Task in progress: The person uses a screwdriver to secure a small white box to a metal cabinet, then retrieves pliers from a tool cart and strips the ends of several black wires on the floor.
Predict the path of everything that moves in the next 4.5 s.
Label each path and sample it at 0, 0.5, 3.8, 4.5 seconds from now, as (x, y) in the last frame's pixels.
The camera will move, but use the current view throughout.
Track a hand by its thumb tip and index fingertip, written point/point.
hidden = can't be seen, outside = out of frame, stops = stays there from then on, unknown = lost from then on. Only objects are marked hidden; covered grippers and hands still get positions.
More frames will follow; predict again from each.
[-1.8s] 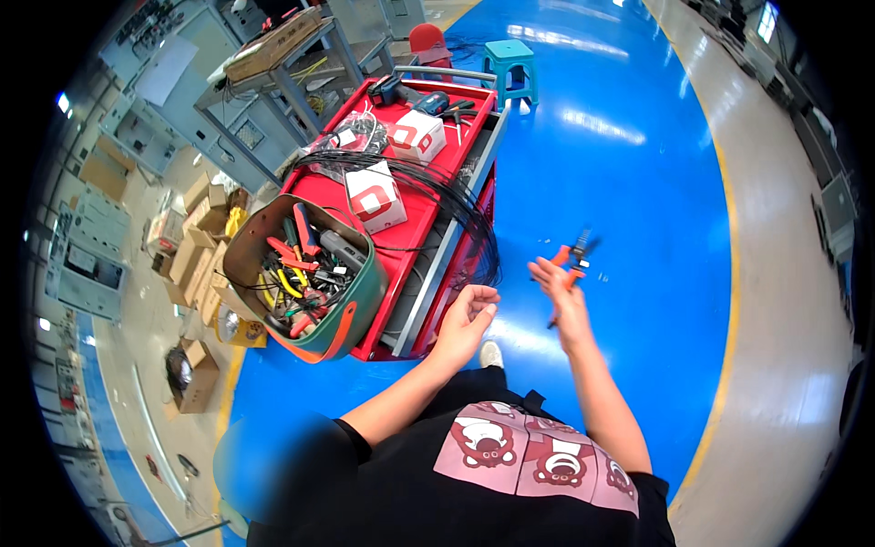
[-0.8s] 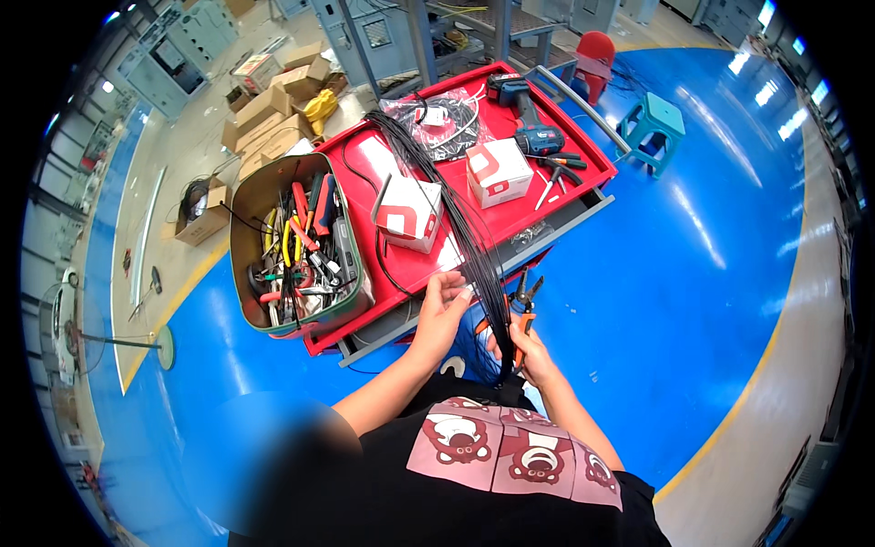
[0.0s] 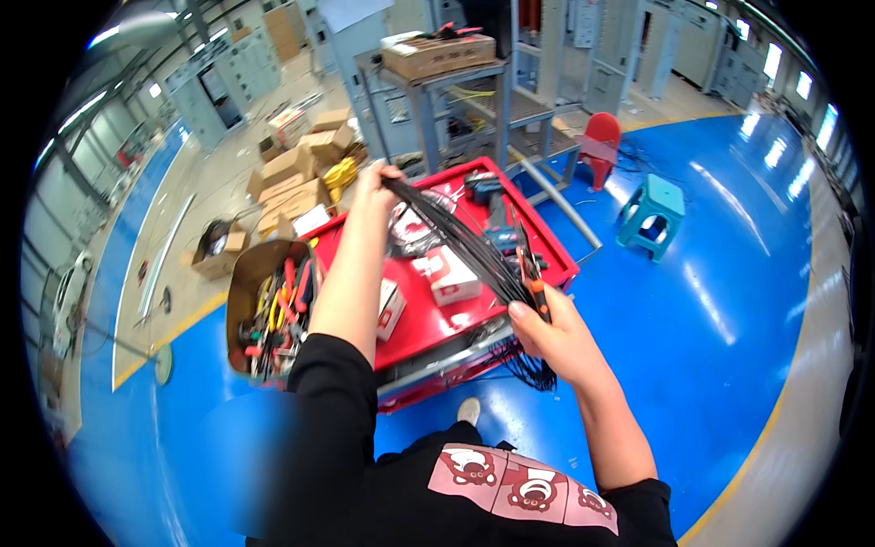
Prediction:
orange-handled wire stripper: (532, 278) (656, 261) (805, 289) (802, 330)
bundle of long black wires: (465, 246) (554, 200) (723, 165) (752, 212)
left hand: (374, 160)/(374, 166) (408, 77)/(413, 81) (684, 18)/(685, 17) (711, 102)/(713, 105)
right hand: (510, 305)/(506, 305) (646, 286)/(632, 293) (802, 287)/(801, 290) (797, 330)/(796, 334)

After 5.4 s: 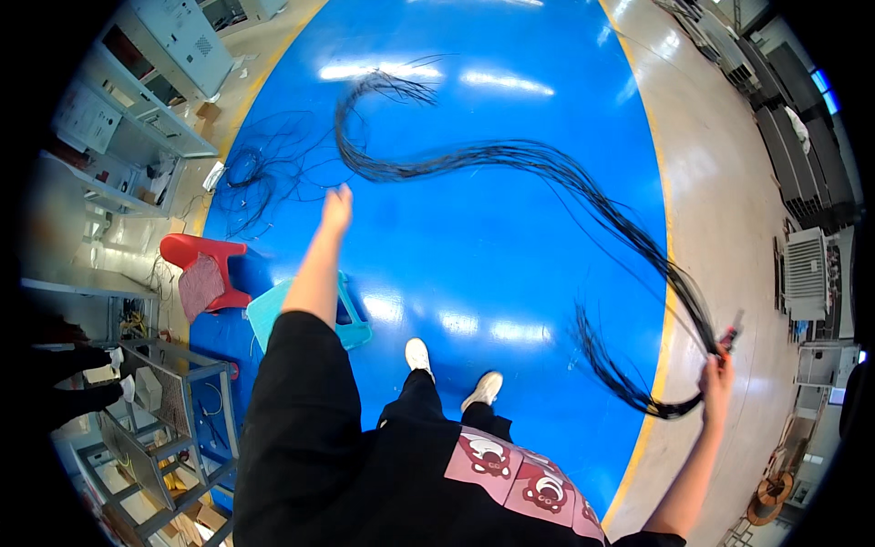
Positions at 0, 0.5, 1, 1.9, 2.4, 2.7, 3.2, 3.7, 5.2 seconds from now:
orange-handled wire stripper: (729, 341) (581, 273) (504, 372) outside outside outside outside (278, 546) (437, 458)
bundle of long black wires: (526, 156) (474, 276) (330, 363) stops
green tool bucket: outside outside outside outside outside outside outside outside (207, 418)
left hand: (337, 190)/(333, 199) (384, 452)/(384, 454) (447, 455)/(445, 452) outside outside outside outside outside (217, 449)/(226, 437)
right hand: (709, 351)/(711, 337) (587, 285)/(584, 284) (589, 341)/(590, 324) outside outside outside outside outside/(274, 541) (434, 465)/(435, 459)

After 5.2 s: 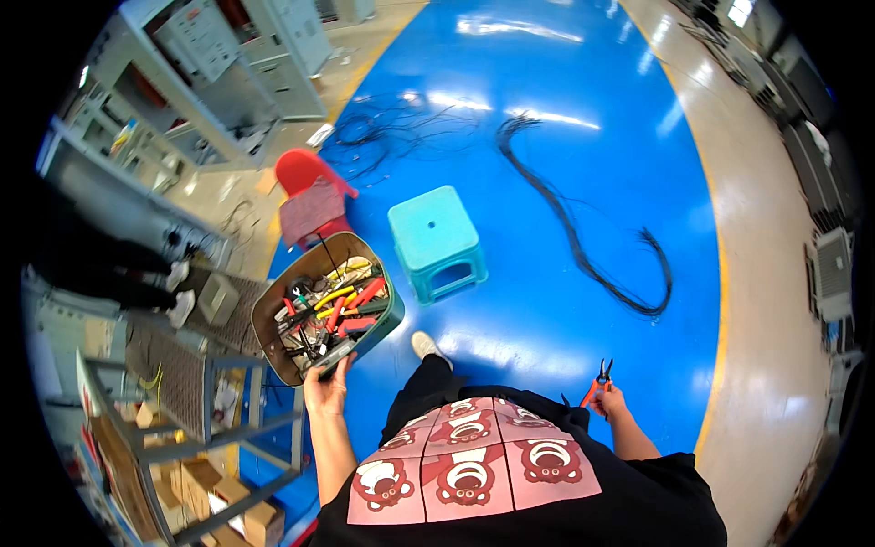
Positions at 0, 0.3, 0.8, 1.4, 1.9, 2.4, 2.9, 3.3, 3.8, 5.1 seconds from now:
orange-handled wire stripper: (600, 383) (577, 379) (575, 362) (569, 327) (513, 361) (486, 317) (480, 179) (374, 158) (262, 202) (444, 417)
green tool bucket: (325, 308) (338, 278) (339, 276) (348, 277) (369, 274) (356, 272) (330, 272) (305, 292) (274, 329) (258, 320)
small red chair with cushion: (313, 201) (313, 201) (313, 201) (313, 201) (313, 201) (313, 201) (313, 201) (313, 201) (313, 201) (407, 357)
left hand: (322, 363)/(337, 349) (328, 327)/(342, 317) (333, 326)/(345, 317) (339, 325)/(353, 316) (364, 313)/(373, 305) (362, 311)/(366, 301) (352, 312)/(357, 302) (328, 334)/(334, 324) (291, 373)/(297, 367) (246, 356)/(254, 348)
right hand: (597, 392)/(596, 385) (570, 393)/(572, 384) (569, 373)/(570, 364) (562, 340)/(562, 339) (503, 376)/(505, 381) (483, 334)/(488, 339) (484, 198)/(488, 198) (370, 175)/(378, 175) (262, 212)/(267, 203) (426, 409)/(438, 408)

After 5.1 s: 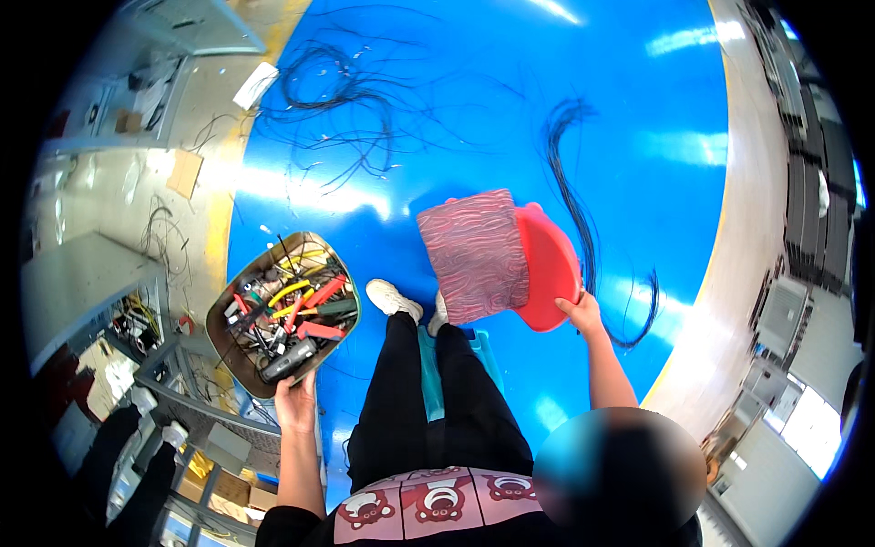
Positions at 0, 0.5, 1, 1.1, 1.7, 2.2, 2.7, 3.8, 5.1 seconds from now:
orange-handled wire stripper: (581, 290) (559, 415) (550, 440) (550, 431) (502, 254) (456, 255) (431, 241) (476, 157) (739, 314)
green tool bucket: (284, 313) (286, 304) (296, 299) (299, 296) (324, 301) (349, 361) (346, 373) stops
small red chair with cushion: (496, 260) (516, 323) (498, 344) (495, 343) (466, 320) stops
left hand: (295, 374)/(298, 356) (286, 371)/(293, 352) (288, 360)/(300, 344) (291, 357)/(302, 341) (352, 338)/(352, 325) (375, 366)/(374, 355) (373, 339)/(370, 334) (486, 352)/(496, 325) (578, 477)/(606, 494)
right hand: (560, 293)/(566, 289) (559, 389)/(561, 392) (547, 434)/(546, 433) (542, 426)/(541, 426) (503, 278)/(504, 281) (459, 263)/(463, 266) (434, 252)/(436, 260) (473, 178)/(471, 188) (755, 361)/(768, 337)

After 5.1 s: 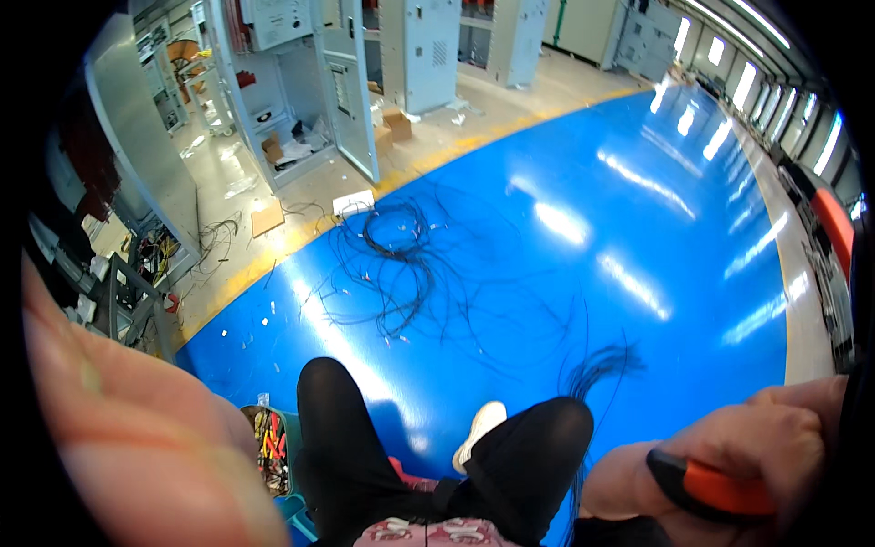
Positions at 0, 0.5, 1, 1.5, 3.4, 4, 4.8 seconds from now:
orange-handled wire stripper: (766, 451) (820, 399) (564, 308) (477, 287) (371, 268) (436, 201) (469, 232)
black wire with white sleeves: hidden hidden hidden hidden (367, 281) (406, 227) (430, 253)
left hand: (235, 540)/(141, 478) (411, 337)/(428, 271) outside outside (281, 354)/(276, 354) (313, 349)/(314, 343) (420, 251)/(421, 246)

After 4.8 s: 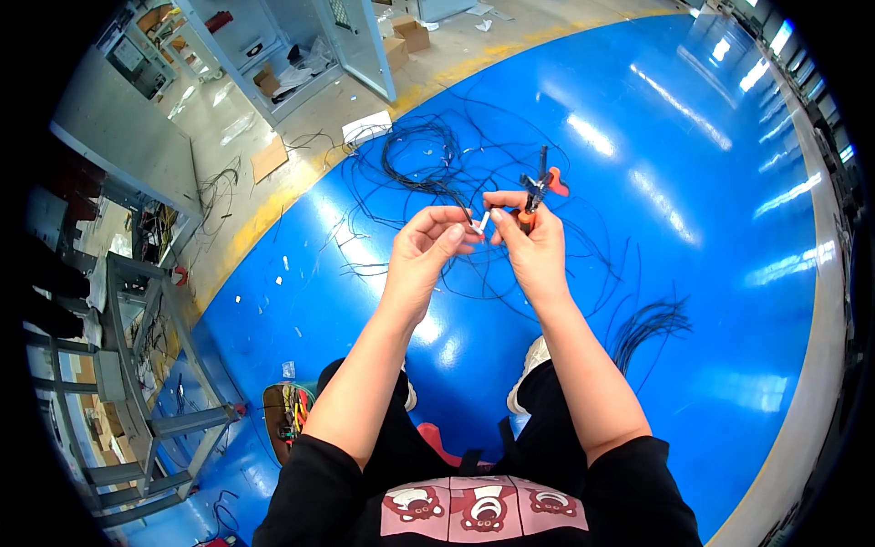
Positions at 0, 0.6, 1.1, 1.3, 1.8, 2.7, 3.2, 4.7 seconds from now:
orange-handled wire stripper: (536, 193) (522, 199) (521, 199) (513, 201) (516, 208) (502, 212) (510, 199) (500, 209)
black wire with white sleeves: (480, 226) (463, 217) (461, 219) (457, 223) (451, 226) (432, 231) (434, 229) (442, 235)
left hand: (466, 228)/(466, 215) (452, 213)/(455, 212) (452, 214)/(457, 207) (447, 206)/(457, 197) (438, 206)/(441, 200) (416, 202)/(418, 199) (412, 202)/(411, 198) (423, 205)/(427, 201)
right hand: (494, 211)/(492, 198) (487, 220)/(490, 213) (479, 224)/(485, 221) (476, 226)/(480, 224) (472, 234)/(479, 228) (464, 235)/(468, 230) (465, 227)/(464, 227) (466, 225)/(462, 223)

